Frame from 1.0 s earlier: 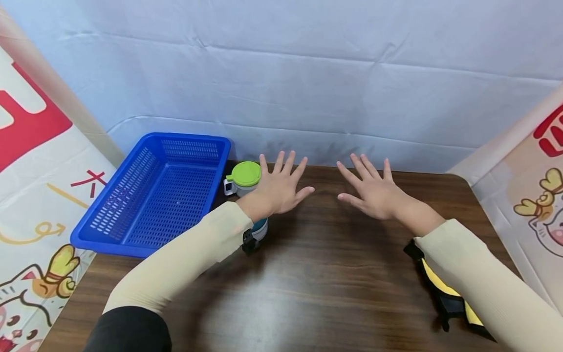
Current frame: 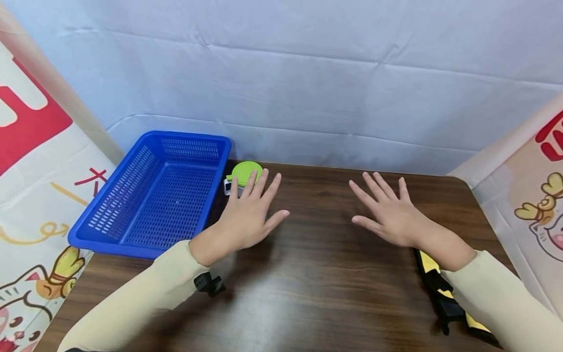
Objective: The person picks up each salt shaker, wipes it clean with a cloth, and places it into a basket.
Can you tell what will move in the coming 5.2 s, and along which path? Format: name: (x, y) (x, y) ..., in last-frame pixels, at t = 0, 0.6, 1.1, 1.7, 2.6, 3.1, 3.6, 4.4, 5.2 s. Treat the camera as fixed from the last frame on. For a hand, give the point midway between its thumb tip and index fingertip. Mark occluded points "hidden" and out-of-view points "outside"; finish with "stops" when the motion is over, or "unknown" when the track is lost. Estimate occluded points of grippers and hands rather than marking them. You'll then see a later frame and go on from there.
salt shaker with teal lid: (257, 230) (257, 230) (257, 230) (257, 230) (257, 230) (257, 230) (248, 218) stops
yellow cloth with black trim: (450, 291) (450, 291) (450, 291) (450, 291) (450, 291) (464, 289) (466, 290) (469, 291) (468, 286)
left hand: (291, 192) (269, 208) (257, 215) (246, 217) (239, 218) (239, 220) (237, 220) (236, 223) (232, 221)
right hand: (357, 200) (381, 211) (398, 222) (418, 232) (449, 250) (447, 260) (453, 261) (466, 267) (468, 264)

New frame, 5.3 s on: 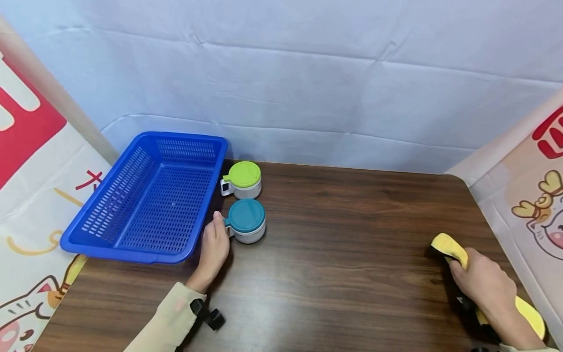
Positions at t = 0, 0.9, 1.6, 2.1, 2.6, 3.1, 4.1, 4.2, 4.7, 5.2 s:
salt shaker with teal lid: (247, 220) (248, 219) (252, 217) (264, 214) (276, 210) (290, 206) (309, 199) (311, 199) (316, 196) (319, 194)
yellow cloth with black trim: (473, 290) (471, 286) (448, 262) (437, 251) (420, 247) (404, 244) (357, 242) (351, 243) (324, 239) (319, 233)
left hand: (227, 222) (229, 218) (233, 214) (243, 209) (253, 205) (267, 199) (287, 195) (289, 195) (293, 196) (296, 197)
right hand: (466, 262) (467, 260) (457, 245) (449, 234) (427, 226) (407, 224) (357, 226) (352, 228) (327, 227) (322, 223)

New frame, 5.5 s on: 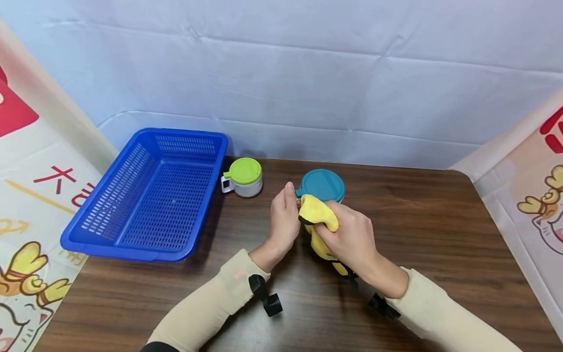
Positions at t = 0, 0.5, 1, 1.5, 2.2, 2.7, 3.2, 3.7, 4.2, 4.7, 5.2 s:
yellow cloth with black trim: (320, 230) (323, 226) (327, 226) (329, 226) (338, 226) (345, 225) (350, 221) (353, 217) (353, 212) (357, 207) (359, 207)
right hand: (324, 218) (330, 217) (333, 216) (336, 214) (340, 211) (349, 208) (356, 202) (359, 195) (362, 190) (369, 186) (373, 186)

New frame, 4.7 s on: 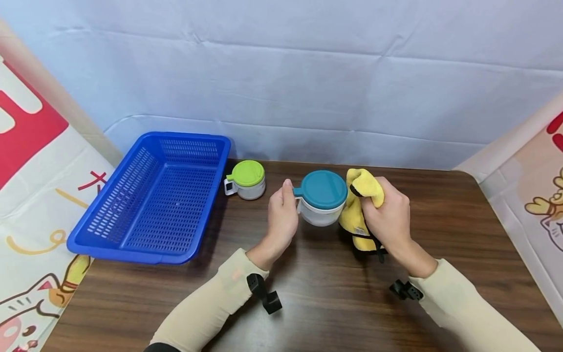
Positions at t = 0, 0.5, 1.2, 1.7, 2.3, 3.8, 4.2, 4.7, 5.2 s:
yellow cloth with black trim: (360, 209) (362, 208) (360, 220) (338, 227) (322, 226) (331, 225) (339, 227) (348, 223) (351, 219)
right hand: (372, 187) (376, 187) (372, 206) (348, 218) (330, 216) (339, 215) (343, 215) (355, 206) (361, 203)

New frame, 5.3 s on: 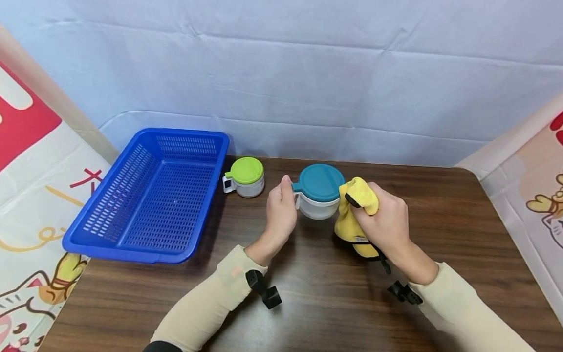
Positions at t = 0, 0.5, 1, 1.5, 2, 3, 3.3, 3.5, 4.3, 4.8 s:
yellow cloth with black trim: (354, 216) (355, 210) (358, 205) (363, 205) (366, 206) (338, 222) (328, 221) (326, 221) (323, 217) (328, 218)
right hand: (364, 200) (366, 195) (369, 185) (376, 185) (380, 190) (344, 210) (335, 211) (333, 212) (333, 211) (339, 214)

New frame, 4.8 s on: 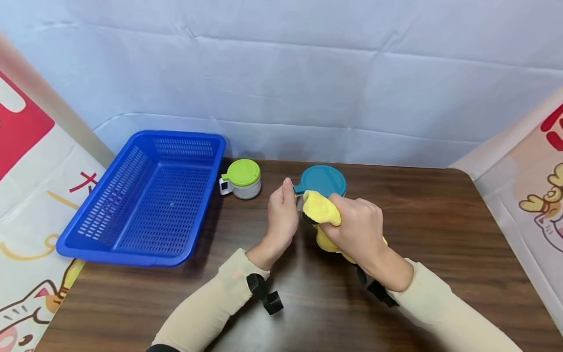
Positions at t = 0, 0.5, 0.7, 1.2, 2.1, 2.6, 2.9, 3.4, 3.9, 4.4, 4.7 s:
salt shaker with teal lid: (323, 187) (319, 192) (319, 193) (316, 196) (314, 198) (314, 198) (313, 198) (316, 201) (318, 202) stops
yellow cloth with black trim: (325, 219) (334, 225) (337, 225) (345, 225) (352, 217) (355, 210) (356, 211) (352, 213) (354, 206) (354, 197) (352, 191)
right hand: (335, 214) (341, 216) (344, 216) (352, 212) (363, 198) (369, 187) (369, 189) (362, 192) (364, 188) (353, 177) (348, 173)

